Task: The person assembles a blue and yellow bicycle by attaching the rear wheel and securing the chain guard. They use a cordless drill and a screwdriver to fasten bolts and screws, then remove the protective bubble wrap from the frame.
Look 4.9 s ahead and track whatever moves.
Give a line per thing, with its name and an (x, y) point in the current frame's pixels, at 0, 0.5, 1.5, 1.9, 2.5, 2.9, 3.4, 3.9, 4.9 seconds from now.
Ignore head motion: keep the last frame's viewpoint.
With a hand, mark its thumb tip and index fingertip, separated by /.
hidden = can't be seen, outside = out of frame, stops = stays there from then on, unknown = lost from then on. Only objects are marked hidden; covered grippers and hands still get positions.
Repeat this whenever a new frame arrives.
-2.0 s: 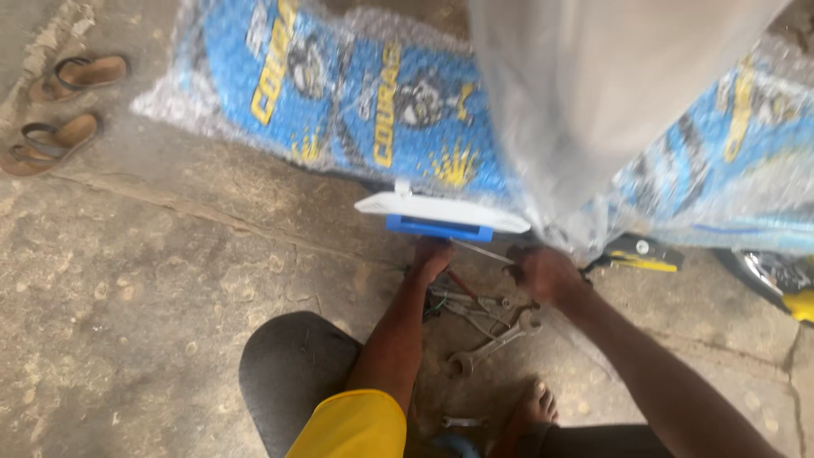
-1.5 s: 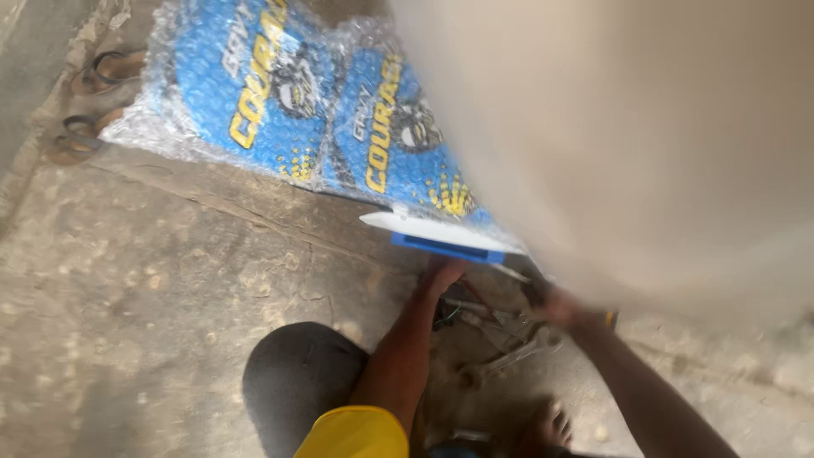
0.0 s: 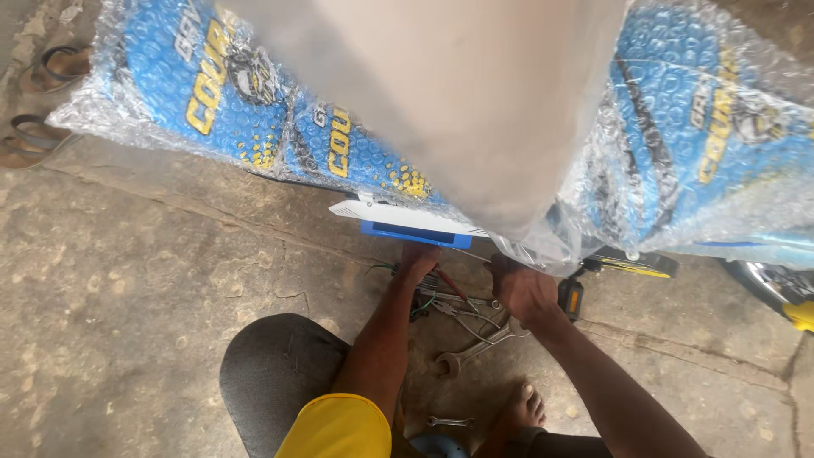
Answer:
blue and yellow child's bicycle: (547, 191) (547, 191) (559, 188) (578, 199) (551, 168) (564, 163) (567, 172) (578, 193) (656, 367)
long silver ring spanner: (488, 261) (492, 259) (576, 425) stops
left hand: (445, 231)/(444, 228) (451, 231)/(444, 220) (499, 225)/(491, 205) (545, 216)/(510, 196) (507, 134)/(515, 115) (514, 117)/(526, 87) (525, 94)/(537, 72) (546, 130)/(570, 94) (660, 417)/(729, 438)
right hand: (497, 274)/(497, 266) (485, 273)/(486, 253) (563, 283)/(586, 284) (544, 289)/(569, 285) (540, 279)/(559, 279) (545, 278)/(550, 275) (623, 294)/(614, 285) (640, 315)/(617, 314) (573, 432)/(579, 428)

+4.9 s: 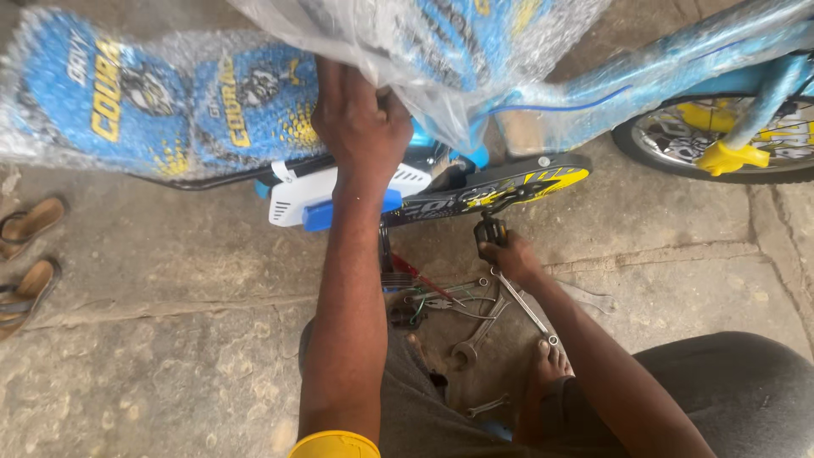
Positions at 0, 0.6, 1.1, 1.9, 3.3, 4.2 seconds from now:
blue and yellow child's bicycle: (464, 127) (523, 177) (560, 128) (492, 95) (460, 50) outside
left hand: (389, 82)/(385, 50) (427, 147)/(426, 129) (482, 132)/(489, 111) (304, 31)/(299, 12) (72, 41)/(77, 29) (203, 95)/(191, 66)
right hand: (486, 239)/(497, 242) (657, 176)/(659, 172) (746, 95)/(742, 79) (628, 88)/(644, 95) unknown

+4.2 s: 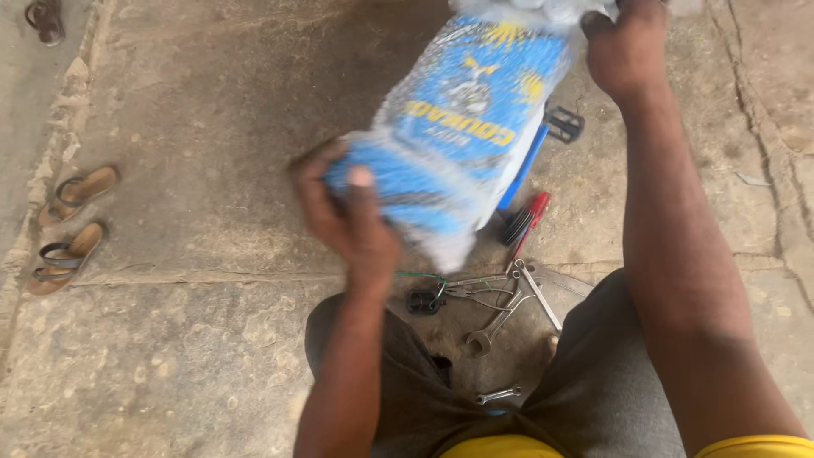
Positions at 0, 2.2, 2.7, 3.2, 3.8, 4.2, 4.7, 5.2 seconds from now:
blue and yellow child's bicycle: (490, 70) (371, 7) (384, 27) (403, 56) (408, 90) (407, 86) (398, 86) (413, 78)
right hand: (595, 23)/outside (510, 16)/outside unknown

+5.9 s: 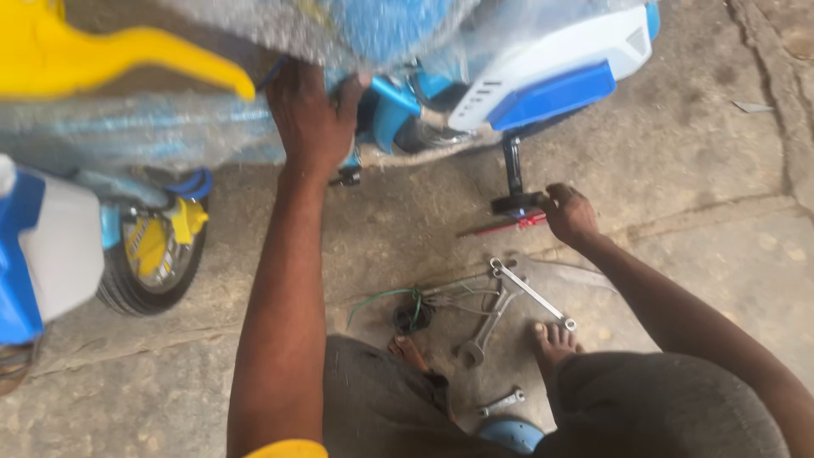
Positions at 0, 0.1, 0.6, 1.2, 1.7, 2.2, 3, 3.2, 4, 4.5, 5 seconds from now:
blue and yellow child's bicycle: (331, 121) (325, 120) (328, 132) (313, 154) (325, 135) (334, 125) (315, 132) (332, 105) (322, 112) stops
long silver ring spanner: (533, 294) (533, 294) (533, 294) (533, 294) (533, 294) (533, 294) (533, 294) (533, 294) (533, 294) (528, 285) (569, 216)
left hand: (364, 77)/(325, 48) (370, 73)/(328, 41) (368, 84)/(323, 62) (371, 115)/(324, 115) (427, 169)/(395, 107) unknown
right hand: (536, 198)/(543, 190) (547, 222)/(554, 213) (537, 228)/(539, 225) (526, 297)/(517, 274) (509, 208)/(510, 184) (517, 216)/(508, 183) (523, 228)/(509, 187) (525, 225)/(508, 186) (517, 271)/(517, 252) (512, 278)/(516, 264) (548, 208)/(548, 207)

